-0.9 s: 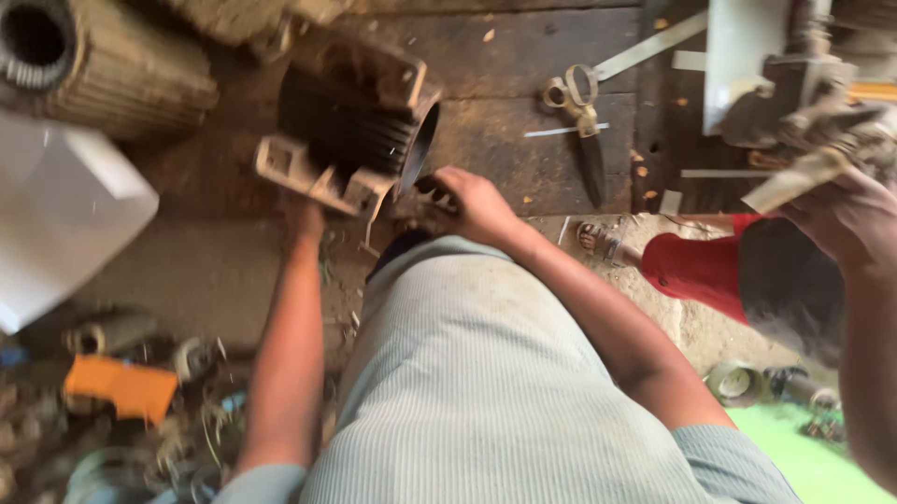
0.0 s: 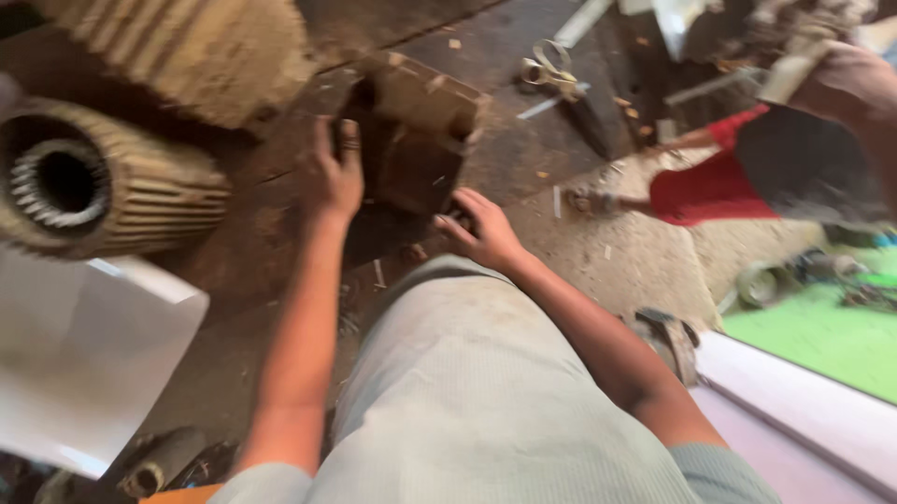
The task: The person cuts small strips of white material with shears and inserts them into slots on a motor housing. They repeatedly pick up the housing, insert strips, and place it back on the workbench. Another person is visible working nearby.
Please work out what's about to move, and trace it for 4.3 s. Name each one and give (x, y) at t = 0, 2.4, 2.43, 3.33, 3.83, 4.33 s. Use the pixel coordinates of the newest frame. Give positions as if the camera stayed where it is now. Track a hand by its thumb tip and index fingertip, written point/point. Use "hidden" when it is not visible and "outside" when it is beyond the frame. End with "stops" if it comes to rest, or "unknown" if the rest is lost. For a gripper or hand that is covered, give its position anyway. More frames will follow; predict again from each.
small dark finned motor housing: (409, 137) (423, 94) (421, 94) (429, 93) (427, 104) (423, 100)
left hand: (349, 131)/(325, 119) (385, 18)/(356, 11) (385, 18)/(356, 11) (396, 43)/(389, 66) (403, 61)/(405, 83) (405, 68)/(401, 81)
right hand: (439, 223)/(448, 198) (532, 172)/(530, 167) (529, 173)/(527, 168) (435, 76)/(438, 50) (447, 90)/(453, 70) (449, 91)/(460, 73)

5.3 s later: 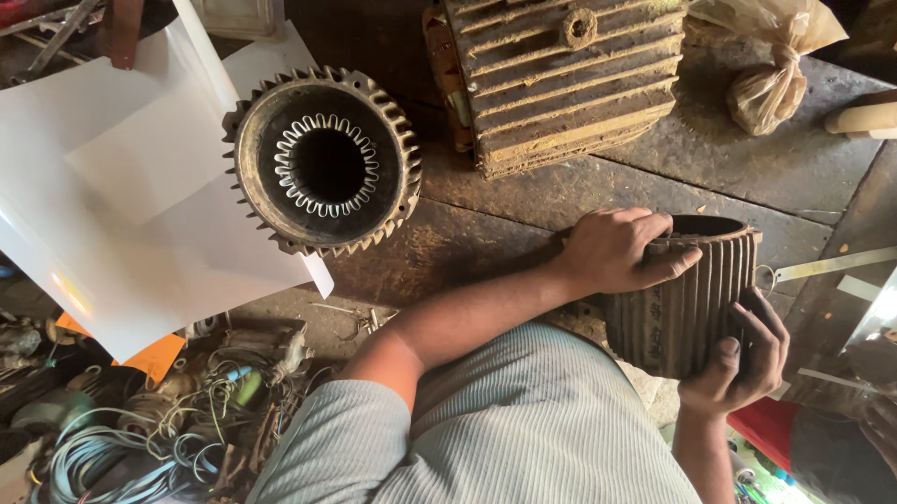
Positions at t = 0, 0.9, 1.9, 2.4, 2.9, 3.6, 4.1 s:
small dark finned motor housing: (681, 297) (695, 298) (626, 289) (627, 293) (624, 294) (618, 291) (494, 274)
finned motor housing with white slot liners: (325, 162) (325, 162) (325, 162) (329, 156) (310, 133) stops
left hand: (693, 264)/(654, 239) (685, 234)/(677, 218) (568, 294)/(548, 261) (282, 181)/(222, 150) unknown
right hand: (733, 341)/(733, 306) (721, 342)/(732, 307) (720, 290)/(689, 242) (731, 294)/(695, 251) (724, 298)/(686, 248) (709, 296)/(681, 238) (566, 303)/(559, 230)

